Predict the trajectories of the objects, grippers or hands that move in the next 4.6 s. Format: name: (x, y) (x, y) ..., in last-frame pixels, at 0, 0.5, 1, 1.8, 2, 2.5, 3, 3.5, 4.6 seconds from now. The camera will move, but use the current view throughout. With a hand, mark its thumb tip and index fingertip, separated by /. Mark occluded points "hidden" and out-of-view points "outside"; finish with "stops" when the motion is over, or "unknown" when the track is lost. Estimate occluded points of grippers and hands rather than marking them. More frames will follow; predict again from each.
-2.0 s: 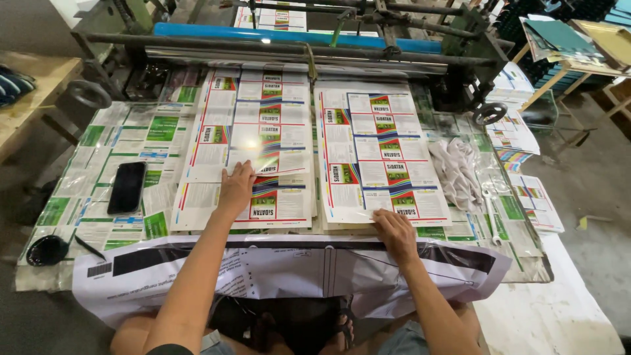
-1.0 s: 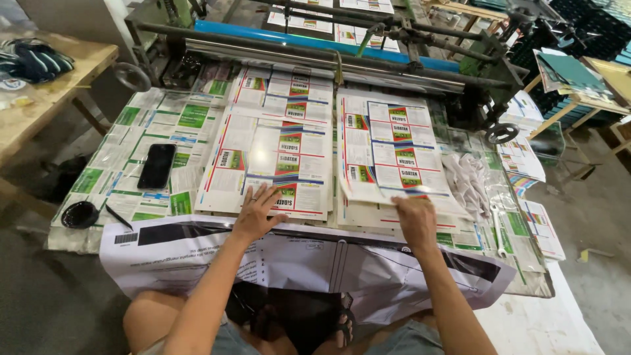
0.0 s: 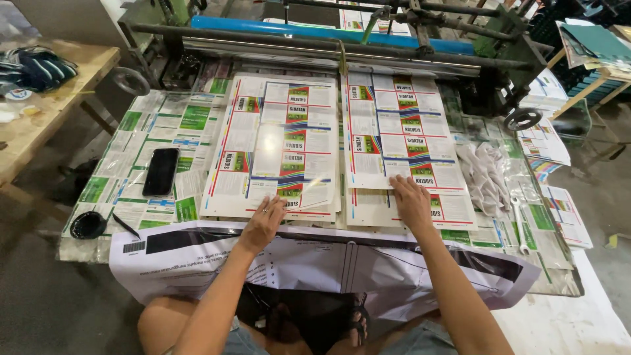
printed label sheet: (399, 128) (398, 117) (421, 102) (421, 102) hidden hidden hidden hidden hidden
printed label sheet: (278, 140) (276, 141) (285, 149) (289, 130) (287, 122) (288, 114) (283, 98) (283, 98) hidden
printed label sheet: (409, 209) (409, 209) (409, 209) (409, 209) (409, 209) (421, 141) (413, 142) (396, 159) (386, 128)
left hand: (283, 215)/(282, 207) (285, 216)/(283, 210) (284, 197)/(281, 188) (285, 192)/(283, 190) (285, 183)/(284, 179) (286, 170)/(286, 163) (288, 179)/(283, 163) (288, 221)/(282, 200) (287, 221)/(284, 207)
right hand: (395, 190)/(391, 178) (393, 171)/(390, 160) (392, 227)/(396, 198) (405, 221)/(401, 207) (405, 221)/(400, 207) (404, 220)/(401, 207) (404, 218)/(401, 207) (405, 200)/(403, 190) (389, 176)/(385, 165)

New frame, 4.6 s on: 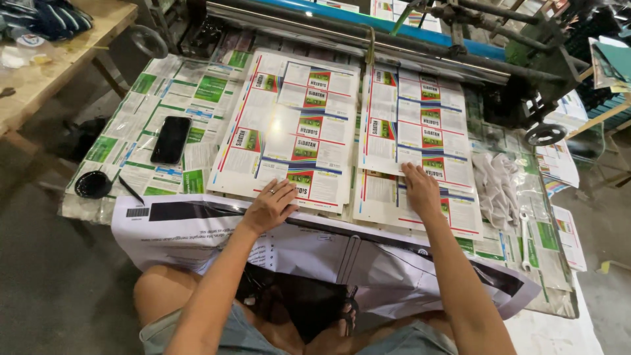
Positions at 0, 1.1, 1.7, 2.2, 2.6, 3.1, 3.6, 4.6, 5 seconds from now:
printed label sheet: (414, 126) (423, 100) hidden hidden hidden hidden hidden hidden hidden
printed label sheet: (291, 128) (299, 134) (302, 120) (306, 98) (307, 95) (309, 77) (309, 77) hidden hidden
printed label sheet: (416, 205) (416, 205) (416, 205) (416, 205) (437, 141) (430, 144) (430, 156) (425, 130) (425, 122)
printed label sheet: hidden hidden hidden (298, 166) (298, 166) (298, 166) (298, 166) (300, 130) (301, 127)
left hand: (296, 208)/(295, 193) (292, 177)/(289, 176) (295, 182)/(297, 176) (302, 161)/(303, 154) (304, 154)/(305, 145) (307, 161)/(305, 144) (298, 211)/(295, 186) (294, 197)/(291, 195) (296, 200)/(298, 189)
right hand: (405, 176)/(403, 164) (416, 221)/(424, 208) (402, 228)/(411, 205) (411, 222)/(409, 205) (410, 222)/(407, 207) (412, 222)/(412, 216) (425, 202)/(427, 199) (409, 193)/(407, 178) (417, 181)/(406, 163)

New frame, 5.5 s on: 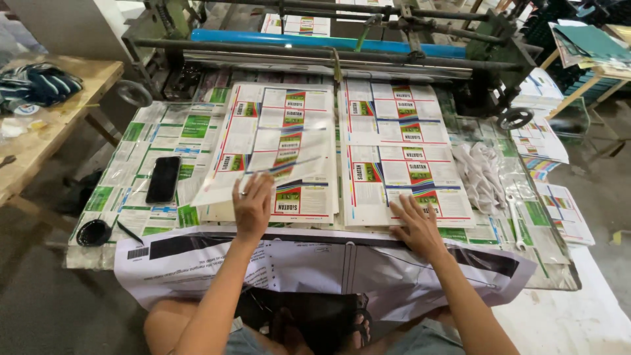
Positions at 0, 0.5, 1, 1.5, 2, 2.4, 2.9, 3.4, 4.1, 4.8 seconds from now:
printed label sheet: (271, 143) (290, 139) (287, 120) (281, 113) (261, 97) (261, 97) (261, 97) hidden hidden hidden
printed label sheet: (404, 183) (404, 183) (404, 183) (395, 143) (390, 152) (383, 159) (391, 144) (389, 124) (386, 103) (386, 103)
printed label sheet: hidden hidden (266, 182) (266, 182) (266, 182) (266, 182) (261, 149) (268, 140) (270, 147) (279, 134)
printed label sheet: hidden hidden hidden hidden hidden hidden hidden (396, 191) (396, 191) (405, 159)
left hand: (272, 192)/(274, 180) (280, 205)/(284, 195) (283, 181)/(287, 172) (285, 167)/(289, 157) (292, 214)/(288, 194) (287, 223)/(286, 204) (278, 215)/(279, 210) (278, 211)/(275, 208) (279, 210)/(276, 208) (281, 197)/(278, 186)
right hand: (391, 229)/(392, 203) (401, 223)/(399, 211) (405, 223)/(401, 210) (405, 223)/(402, 209) (408, 223)/(403, 207) (398, 225)/(393, 208) (403, 207)/(397, 193) (400, 184)/(393, 171) (386, 211)/(392, 186) (403, 216)/(401, 205)

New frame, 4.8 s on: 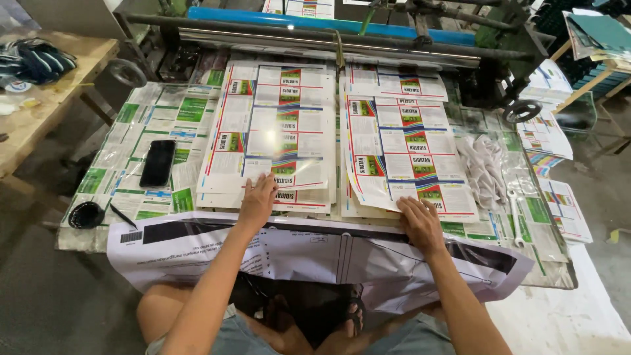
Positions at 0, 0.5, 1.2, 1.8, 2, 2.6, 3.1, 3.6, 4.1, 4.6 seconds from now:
printed label sheet: (271, 126) (274, 107) (273, 82) (273, 82) (273, 82) hidden hidden hidden hidden hidden
printed label sheet: (406, 156) (404, 139) (396, 138) (397, 147) (393, 147) (401, 126) (397, 110) (403, 90) stops
printed label sheet: hidden (256, 167) (256, 167) (256, 167) (256, 167) (269, 133) (271, 116) (268, 122) (282, 146) (283, 119)
printed label sheet: hidden hidden hidden hidden hidden (402, 186) (402, 186) (402, 186) (408, 165) (405, 145)
left hand: (276, 190)/(273, 179) (281, 169)/(280, 155) (285, 167)/(284, 154) (285, 213)/(283, 193) (281, 208)/(281, 199) (280, 204)/(277, 200) (282, 207)/(282, 194) (280, 207)/(282, 192) (277, 189)/(281, 177) (282, 187)/(287, 176)
right hand: (400, 213)/(399, 202) (405, 214)/(401, 199) (404, 212)/(399, 198) (418, 192)/(414, 179) (400, 213)/(395, 195) (400, 191)/(397, 178) (399, 173)/(393, 160) (390, 181)/(388, 165) (396, 216)/(390, 199) (405, 213)/(402, 202)

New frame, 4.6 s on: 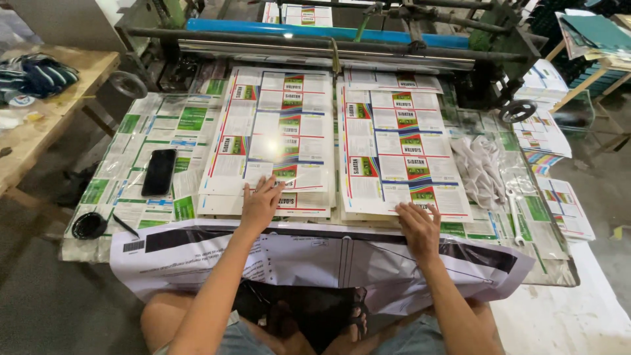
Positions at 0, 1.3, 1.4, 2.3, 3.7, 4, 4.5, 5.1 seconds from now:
printed label sheet: (273, 128) (267, 91) (267, 91) (267, 91) hidden hidden hidden hidden
printed label sheet: (401, 150) (401, 150) (401, 150) (397, 131) (387, 90) (387, 90) (387, 90) hidden
printed label sheet: hidden (248, 169) (248, 169) (248, 169) (246, 156) (262, 147) (275, 128) (280, 107)
printed label sheet: hidden hidden hidden hidden (401, 170) (401, 170) (404, 142) (402, 146)
left hand: (280, 194)/(284, 183) (291, 200)/(289, 184) (292, 220)/(287, 198) (289, 217)/(286, 203) (285, 199)/(283, 198) (282, 212)/(280, 206) (282, 198)/(288, 186) (287, 179)/(291, 171)
right hand: (401, 217)/(399, 206) (402, 218)/(399, 201) (404, 215)/(399, 198) (398, 199)/(397, 182) (391, 218)/(386, 197) (388, 221)/(383, 199) (402, 203)/(400, 200) (393, 217)/(407, 214)

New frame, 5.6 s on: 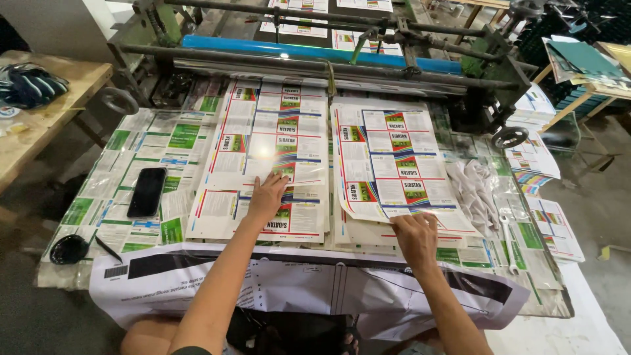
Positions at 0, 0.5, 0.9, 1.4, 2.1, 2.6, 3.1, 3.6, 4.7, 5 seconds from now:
printed label sheet: (271, 133) (263, 120) (263, 120) (263, 120) hidden hidden hidden hidden hidden hidden
printed label sheet: (396, 166) (399, 176) (392, 182) (391, 161) (377, 145) (392, 127) (392, 127) hidden hidden hidden
printed label sheet: (258, 215) (258, 215) (258, 215) (258, 215) (258, 215) (257, 182) (270, 180) (263, 172) (260, 136) (264, 127)
printed label sheet: hidden hidden hidden (392, 231) (392, 231) (392, 231) (392, 231) (404, 185) (370, 171) (383, 188)
left hand: (283, 187)/(287, 178) (289, 198)/(286, 178) (273, 248)/(269, 228) (273, 243)/(270, 227) (273, 245)/(271, 230) (274, 239)/(274, 228) (271, 212)/(266, 211) (266, 224)/(266, 215) (273, 183)/(274, 176) (277, 215)/(269, 197)
right hand: (392, 224)/(393, 221) (400, 224)/(402, 213) (385, 251)/(384, 237) (381, 217)/(377, 208) (378, 190)/(376, 182) (380, 255)/(386, 220) (388, 245)/(387, 227) (386, 239)/(392, 241) (398, 216)/(394, 207) (397, 228)/(391, 217)

